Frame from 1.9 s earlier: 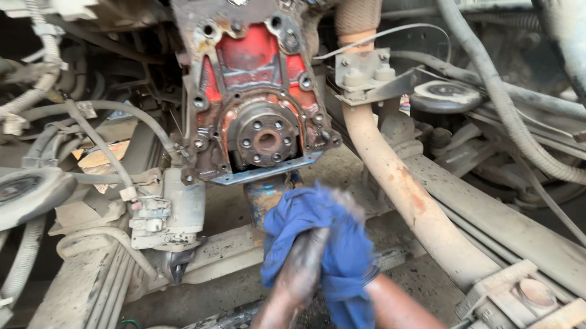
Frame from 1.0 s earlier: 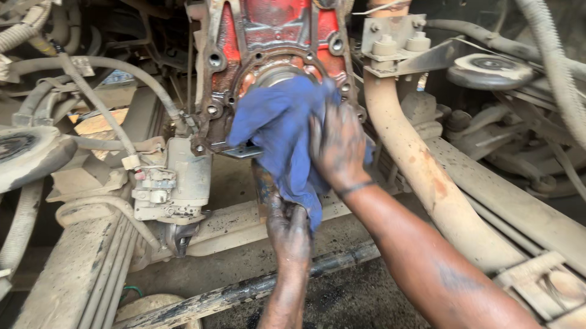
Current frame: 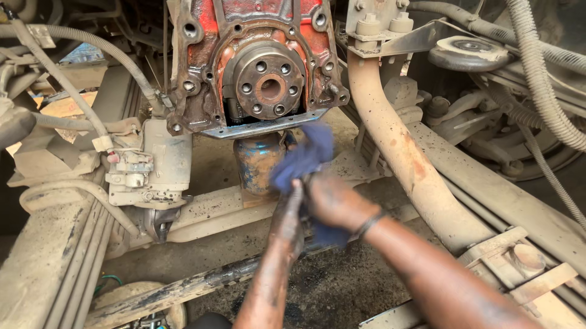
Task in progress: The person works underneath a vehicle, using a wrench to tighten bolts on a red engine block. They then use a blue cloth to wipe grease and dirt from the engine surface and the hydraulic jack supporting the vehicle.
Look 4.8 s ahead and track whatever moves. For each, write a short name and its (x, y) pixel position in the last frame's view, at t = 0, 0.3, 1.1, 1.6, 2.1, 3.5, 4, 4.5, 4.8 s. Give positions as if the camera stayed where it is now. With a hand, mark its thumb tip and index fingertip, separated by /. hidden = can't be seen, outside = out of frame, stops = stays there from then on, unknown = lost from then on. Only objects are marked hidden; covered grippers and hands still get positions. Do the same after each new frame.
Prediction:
blue cloth: (307, 174) (248, 184) (195, 153) (313, 129) (286, 147) (368, 186) (257, 139) (274, 214) (306, 190)
left hand: (298, 188)/(296, 181) (242, 176)/(235, 166) (213, 168)/(204, 164) (325, 135)/(322, 121) (275, 155)/(276, 135) (359, 179)/(365, 159) (241, 142)/(233, 117) (267, 206)/(271, 191) (322, 192)/(315, 177)
right hand: (307, 177)/(313, 175) (291, 213)/(283, 191) (289, 241)/(291, 228) (288, 254)/(293, 246) (287, 268)/(288, 255) (289, 270)/(286, 256) (285, 270)/(280, 251) (298, 197)/(285, 194) (318, 193)/(316, 200)

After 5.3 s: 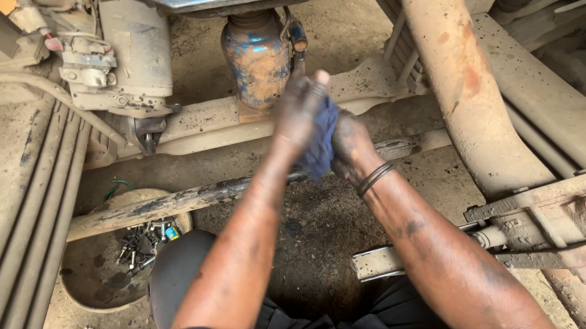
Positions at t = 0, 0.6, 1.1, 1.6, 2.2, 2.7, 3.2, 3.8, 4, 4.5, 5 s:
blue cloth: (320, 135) (246, 166) (290, 137) (305, 136) (300, 118) (264, 103) (369, 159) (338, 134) (266, 118) (340, 140) (239, 115)
left hand: (321, 82)/(314, 76) (308, 134)/(305, 125) (312, 148)/(312, 128) (324, 151)/(332, 134) (311, 145)/(321, 132) (262, 96)/(264, 83) (387, 169)/(392, 150) (322, 129)/(312, 119) (274, 121)/(260, 102) (343, 138)/(326, 118) (292, 112)/(276, 95)
right hand: (328, 109)/(314, 118) (243, 199)/(245, 181) (304, 136)/(312, 137) (298, 119)/(303, 115) (309, 99)/(327, 104) (342, 66)/(296, 92) (301, 131)/(310, 132) (310, 151)/(312, 144) (323, 106)/(318, 105) (320, 99)/(296, 105) (391, 73)/(328, 85)

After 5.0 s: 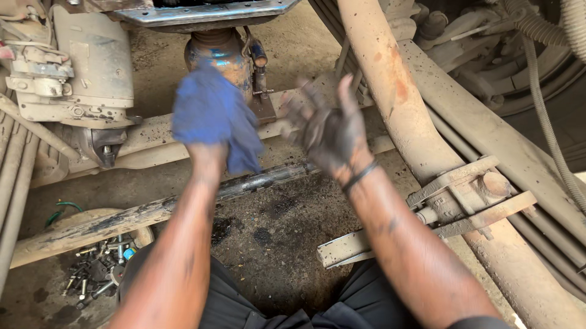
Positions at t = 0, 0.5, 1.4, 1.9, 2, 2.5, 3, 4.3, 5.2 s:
blue cloth: (215, 114) (302, 139) (285, 169) (231, 158) (211, 156) (288, 172) (260, 168) (281, 109) outside
left hand: (265, 111)/(250, 97) (312, 134)/(305, 122) (324, 172)/(298, 107) (269, 125)/(236, 97) (255, 115)/(220, 92) (328, 138)/(304, 110) (320, 138)/(305, 125) outside unknown
right hand: (349, 76)/(297, 88) (340, 67)/(273, 79) (312, 112)/(268, 123) (232, 200)/(254, 143) (264, 192)/(280, 122) (282, 131)/(277, 122) (220, 230)/(252, 128) (318, 119)/(313, 40) unknown

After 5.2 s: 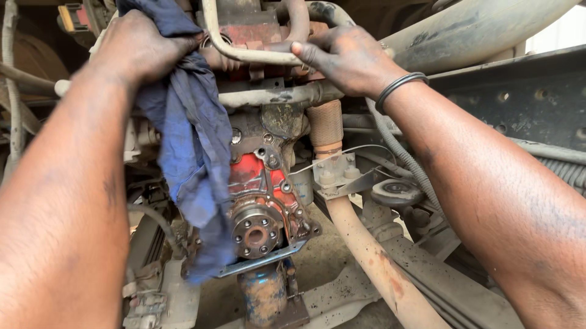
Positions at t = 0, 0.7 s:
blue cloth: (190, 133) (200, 146)
left hand: (198, 39)/(161, 33) (198, 33)/(158, 56)
right hand: (296, 51)/(309, 59) (297, 82)/(316, 71)

